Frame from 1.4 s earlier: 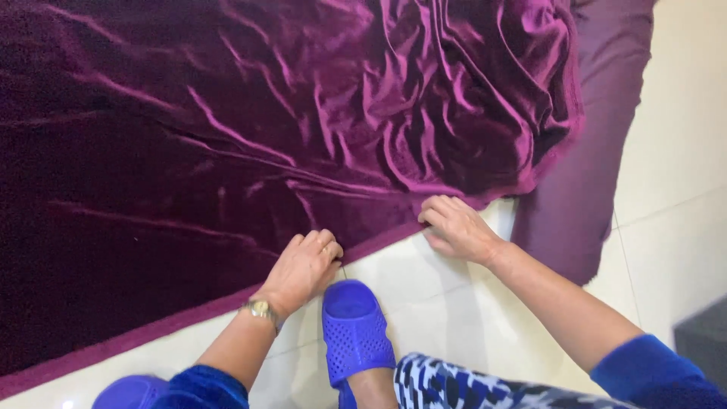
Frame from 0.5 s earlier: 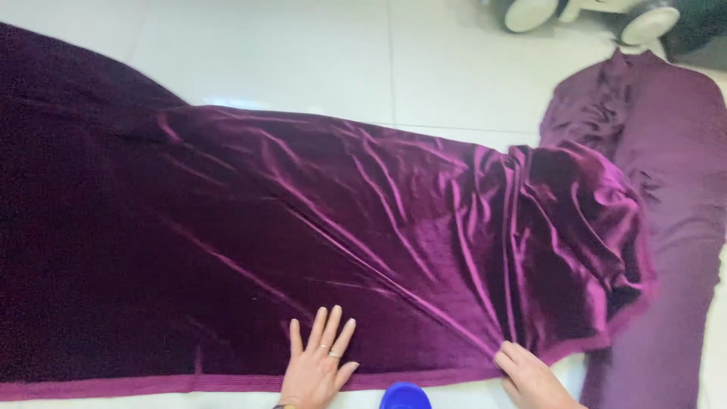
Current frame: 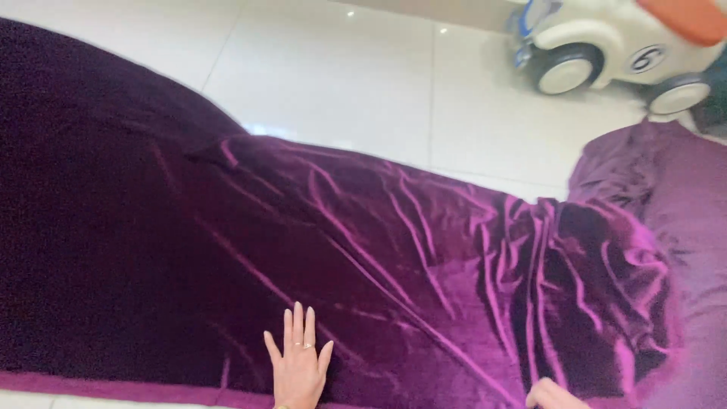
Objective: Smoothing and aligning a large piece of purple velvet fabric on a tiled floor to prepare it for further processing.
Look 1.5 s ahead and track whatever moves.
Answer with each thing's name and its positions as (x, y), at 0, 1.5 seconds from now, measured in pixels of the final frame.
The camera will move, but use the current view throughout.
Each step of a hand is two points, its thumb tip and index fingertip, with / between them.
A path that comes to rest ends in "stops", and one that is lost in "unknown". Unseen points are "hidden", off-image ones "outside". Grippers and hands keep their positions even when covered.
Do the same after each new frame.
dark purple velvet fabric: (307, 273) (320, 239)
left hand: (333, 344)/(311, 311) (371, 335)/(350, 311)

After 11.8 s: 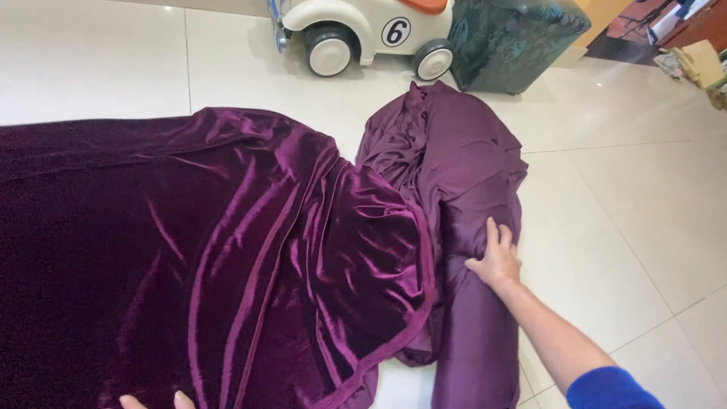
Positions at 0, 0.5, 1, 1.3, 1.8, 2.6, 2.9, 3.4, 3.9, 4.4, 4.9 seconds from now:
dark purple velvet fabric: hidden (196, 274) (180, 283) (171, 286) (171, 288) (157, 289) (164, 292) (162, 301) (175, 310) (151, 326) (158, 345)
mauve fabric roll: (471, 227) (482, 212) (489, 227) stops
right hand: (471, 264)/(492, 221) (450, 234)/(457, 224) (391, 272)/(375, 270) (395, 324)/(381, 294) (437, 272)/(433, 262) (401, 326)/(395, 323) (421, 375)/(418, 370) (371, 283)/(355, 275) (441, 322)/(434, 313) (382, 370)/(377, 366) (393, 394)/(386, 389)

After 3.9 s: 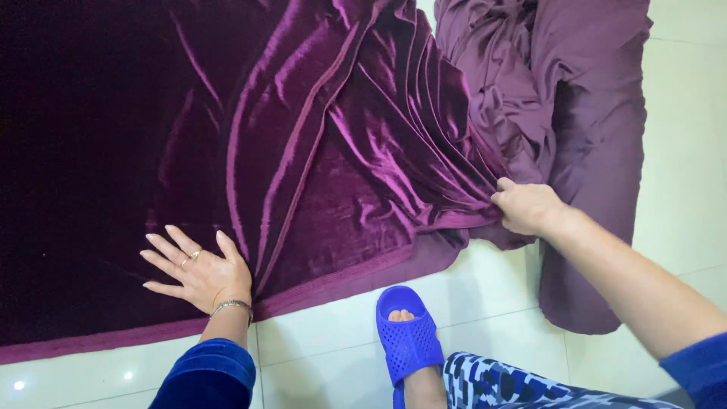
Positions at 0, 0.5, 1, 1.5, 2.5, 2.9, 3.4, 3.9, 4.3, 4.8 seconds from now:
dark purple velvet fabric: (222, 153) (197, 165) (206, 186) (211, 185) (214, 188) (228, 190) (197, 176) (213, 173) (176, 148) (121, 128)
left hand: (216, 233)/(166, 228) (214, 234)/(162, 225) (207, 232)/(156, 225) (300, 267)/(295, 255) (290, 297)/(289, 298) (298, 298)/(290, 295) (285, 247)/(282, 238) (325, 273)/(327, 272) (346, 283)/(356, 258) unknown
right hand: (501, 216)/(495, 205) (431, 250)/(425, 246) (435, 274)/(429, 268) (434, 274)/(431, 270) (436, 276)/(432, 275) (433, 278)/(430, 272) (432, 277)/(431, 273) (432, 274)/(429, 272) (430, 198)/(427, 187) (402, 142)/(394, 125)

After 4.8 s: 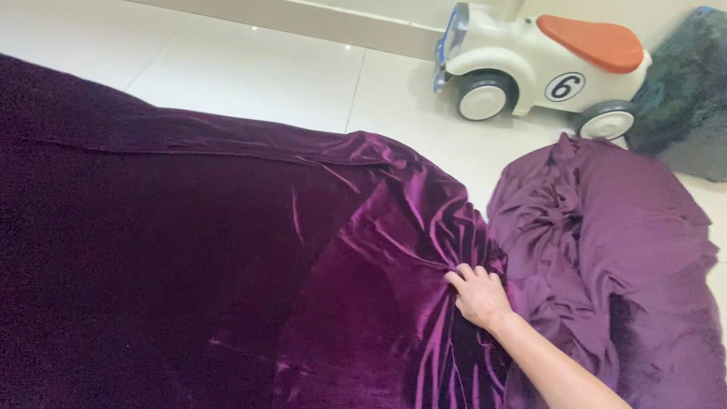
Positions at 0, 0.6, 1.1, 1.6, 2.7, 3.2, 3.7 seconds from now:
dark purple velvet fabric: (239, 261) (238, 274) (258, 267) (237, 270) (230, 267) (215, 264) (195, 257)
right hand: (459, 298)/(451, 281) (432, 273)/(431, 265) (464, 230)/(474, 227) (470, 229)/(478, 221) (448, 222)/(460, 214) (463, 218)/(471, 217) (350, 313)/(349, 276)

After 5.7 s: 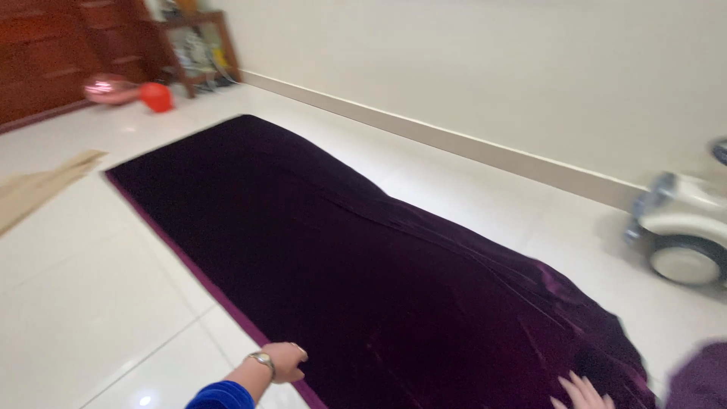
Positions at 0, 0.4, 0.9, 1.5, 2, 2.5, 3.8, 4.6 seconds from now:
dark purple velvet fabric: (352, 278) (353, 269) (398, 285) (409, 275) (419, 269) (423, 289) (472, 264) (459, 284)
left hand: (297, 377)/(303, 362) (365, 354)/(367, 330) (416, 322)/(405, 297) (409, 315)/(395, 293) (413, 305)/(400, 283) (405, 330)/(397, 304) (479, 311)/(466, 287) (479, 307)/(468, 284)
right hand: (547, 394)/(560, 377) (576, 388)/(584, 367) (559, 393)/(574, 364) (561, 398)/(568, 363) (552, 403)/(559, 382) outside/(562, 395) (593, 305)/(606, 299) (606, 328)/(643, 333)

